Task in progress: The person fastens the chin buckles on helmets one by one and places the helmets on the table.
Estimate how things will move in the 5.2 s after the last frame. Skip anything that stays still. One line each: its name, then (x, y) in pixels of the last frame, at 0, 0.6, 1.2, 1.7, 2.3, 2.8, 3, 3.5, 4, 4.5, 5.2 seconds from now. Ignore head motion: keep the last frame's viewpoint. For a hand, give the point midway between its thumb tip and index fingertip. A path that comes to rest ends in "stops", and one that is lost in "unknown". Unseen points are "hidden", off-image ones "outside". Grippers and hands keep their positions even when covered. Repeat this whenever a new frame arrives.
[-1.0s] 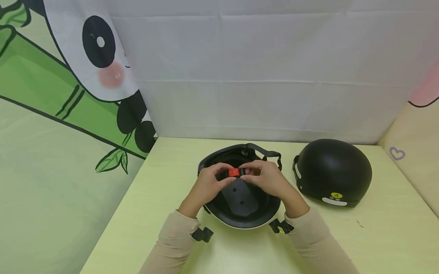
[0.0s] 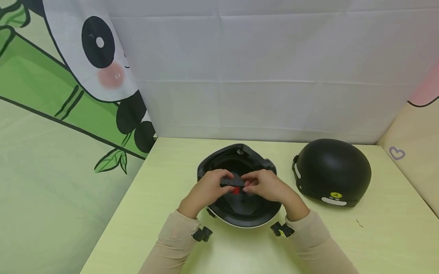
white helmet with black lining: (238, 186) (238, 186) (238, 184) (238, 184) (239, 184) (240, 183) (241, 184) (241, 182) (236, 181) (228, 182) (225, 183)
left hand: (227, 183) (218, 178) (197, 172) (192, 171) (195, 171) (195, 171) (197, 170) (201, 161) (204, 154) (211, 148) (219, 146)
right hand: (236, 184) (236, 183) (227, 190) (212, 209) (208, 218) (212, 211) (214, 208) (217, 200) (219, 195) (224, 190) (229, 186)

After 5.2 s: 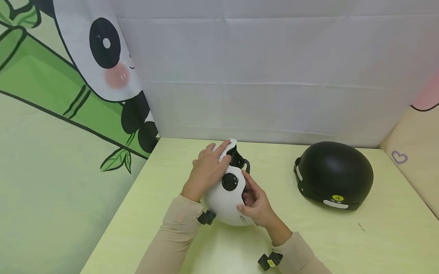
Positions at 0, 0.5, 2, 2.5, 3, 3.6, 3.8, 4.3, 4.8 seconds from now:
white helmet with black lining: (228, 184) (229, 183) (226, 181) (228, 179) (229, 179) (231, 178) (231, 178) (232, 176) (229, 171)
left hand: (223, 147) (222, 146) (195, 175) (198, 180) (200, 180) (201, 180) (201, 179) (204, 179) (203, 171)
right hand: (232, 187) (233, 186) (236, 182) (237, 178) (229, 174) (219, 166) (215, 165) (217, 168) (220, 161)

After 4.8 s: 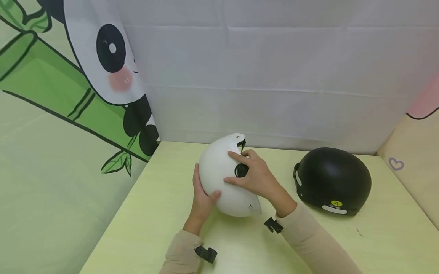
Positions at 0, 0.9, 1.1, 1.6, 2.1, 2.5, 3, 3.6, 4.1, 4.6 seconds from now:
white helmet with black lining: (228, 176) (228, 180) (229, 181) (234, 181) (235, 181) (236, 181) (236, 181) (239, 180) (241, 178) (239, 176)
left hand: (204, 175) (210, 170) (213, 169) (220, 167) (223, 167) (207, 168) (202, 172) (207, 171) (211, 171) (212, 164)
right hand: (221, 166) (233, 166) (236, 166) (244, 166) (247, 166) (250, 166) (253, 167) (258, 167) (254, 163) (254, 159)

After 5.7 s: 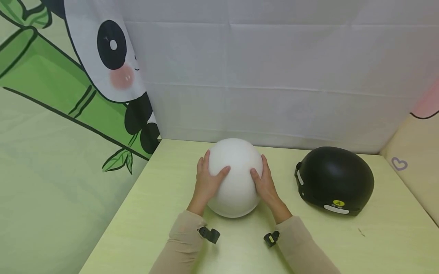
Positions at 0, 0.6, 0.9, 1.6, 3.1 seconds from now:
white helmet with black lining: (234, 177) (225, 175) (221, 174) (216, 173) (216, 174)
right hand: (251, 161) (240, 157) (235, 156) (230, 154) (238, 157)

